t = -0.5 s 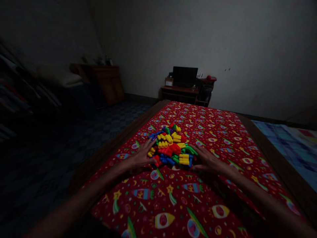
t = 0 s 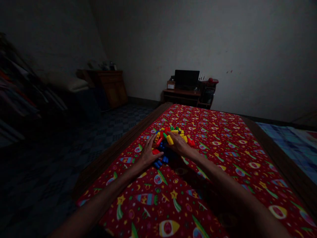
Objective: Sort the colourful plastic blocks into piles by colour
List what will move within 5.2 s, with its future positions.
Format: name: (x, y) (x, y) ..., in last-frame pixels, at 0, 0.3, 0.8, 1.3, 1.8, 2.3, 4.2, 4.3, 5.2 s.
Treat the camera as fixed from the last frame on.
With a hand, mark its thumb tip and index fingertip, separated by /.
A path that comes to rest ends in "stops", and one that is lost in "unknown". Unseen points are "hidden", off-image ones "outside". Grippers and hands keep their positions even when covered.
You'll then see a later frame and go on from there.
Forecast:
heap of colourful plastic blocks: (168, 145) (165, 144) (169, 145) (169, 144) (166, 144) (163, 147) hidden (180, 151) (193, 154)
left hand: (162, 151)/(158, 134) (159, 143)/(155, 130) (167, 135)/(166, 130) (165, 139)/(166, 138) (155, 127)/(158, 125) (172, 122)/(172, 125) unknown
right hand: (166, 146)/(165, 132) (171, 136)/(168, 127) (180, 158)/(175, 150) (184, 138)/(181, 135) (188, 132)/(186, 129) (181, 130)/(175, 131) (234, 157)/(230, 150) stops

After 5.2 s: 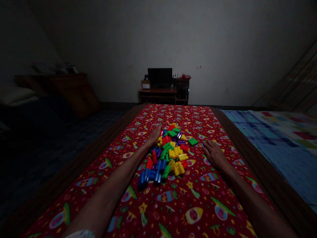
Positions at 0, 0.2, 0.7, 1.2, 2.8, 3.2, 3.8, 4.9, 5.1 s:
heap of colourful plastic blocks: (166, 155) (168, 155) (170, 154) (180, 150) (178, 154) (179, 153) (179, 153) (174, 151) (174, 151)
right hand: (204, 148)/(202, 143) (204, 149)/(202, 143) (204, 149)/(202, 143) (204, 149)/(202, 143) (182, 124)/(175, 127) unknown

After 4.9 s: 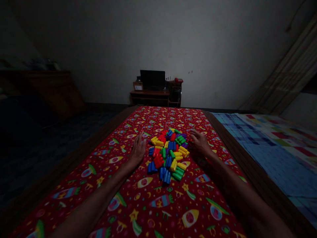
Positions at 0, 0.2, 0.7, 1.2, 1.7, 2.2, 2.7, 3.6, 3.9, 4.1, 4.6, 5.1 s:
purple plastic block: (184, 137) (183, 135) (195, 129) (209, 130) stops
purple plastic block: hidden hidden (180, 137) (180, 137) (180, 137) (183, 130) (209, 134) hidden hidden hidden hidden hidden
purple plastic block: hidden hidden hidden hidden hidden hidden (181, 139) (199, 127) (208, 130) (206, 131) hidden hidden
green plastic block: hidden hidden (187, 140) (187, 140) (187, 140) (187, 140) (187, 140) (193, 138) (190, 137) (190, 137) (189, 137) (190, 130)
left hand: (144, 141)/(143, 133) (144, 142)/(144, 135) (145, 144)/(147, 140) stops
right hand: (190, 135)/(187, 131) (184, 136)/(182, 134) (196, 128)/(195, 132) (211, 131)/(212, 133) (196, 128)/(194, 129) (185, 130)/(183, 131) (211, 131)/(211, 131) (197, 128)/(196, 128) (207, 131)/(206, 132) (205, 129)/(205, 127) (188, 139)/(187, 138) (187, 131)/(187, 130)

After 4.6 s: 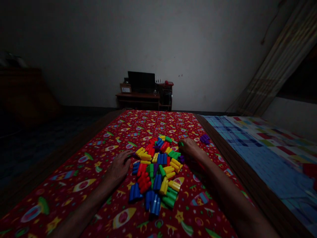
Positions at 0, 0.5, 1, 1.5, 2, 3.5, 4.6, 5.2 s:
green plastic block: (181, 144) (182, 137) (184, 137) (184, 137) hidden hidden hidden hidden
green plastic block: (169, 139) (169, 139) (169, 139) (174, 137) (181, 137) (178, 139) stops
green plastic block: (173, 154) (173, 154) (173, 154) (173, 154) (173, 154) (187, 140) (184, 142) (184, 142)
green plastic block: hidden hidden hidden (178, 157) (178, 157) (178, 157) (184, 133) (181, 134)
right hand: (181, 147)/(180, 145) (180, 138)/(180, 136) (171, 142)/(167, 141) (174, 140)/(171, 139) (183, 135)/(183, 136) (188, 141)/(186, 139) (186, 132)/(185, 133) (183, 162)/(181, 159)

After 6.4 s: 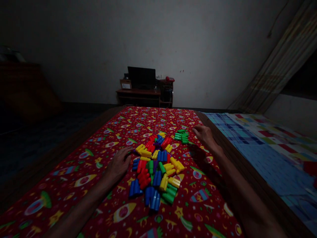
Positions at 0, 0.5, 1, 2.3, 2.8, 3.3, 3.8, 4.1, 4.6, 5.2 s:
purple plastic block: hidden (158, 146) (192, 128) (197, 137) stops
purple plastic block: hidden hidden hidden (159, 151) (186, 131) (204, 135) (205, 137) hidden hidden hidden
purple plastic block: hidden hidden hidden hidden (169, 154) (169, 154) (167, 154) (186, 133) (202, 133) hidden
right hand: (192, 131)/(189, 132) (159, 147)/(156, 148) (196, 128)/(192, 126) (164, 151)/(157, 148) (186, 132)/(186, 134) (201, 135)/(202, 136) (167, 158)/(164, 153) (186, 135)/(184, 134) (201, 132)/(200, 131) (169, 148)/(165, 147)

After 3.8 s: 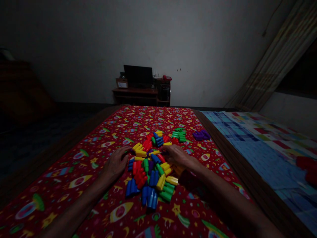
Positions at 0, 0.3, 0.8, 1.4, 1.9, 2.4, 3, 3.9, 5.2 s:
purple plastic block: (165, 153) (183, 131) (200, 131) hidden hidden hidden hidden hidden hidden
purple plastic block: (151, 165) (151, 165) (151, 165) (151, 165) (151, 165) (148, 170) (148, 170) (196, 133) (194, 134)
right hand: (164, 156)/(161, 152) (183, 133)/(181, 132) (198, 130)/(198, 129) (166, 147)/(162, 146) (156, 162)/(148, 161) (150, 172)/(144, 166) (148, 183)/(148, 172) (197, 128)/(197, 127) unknown

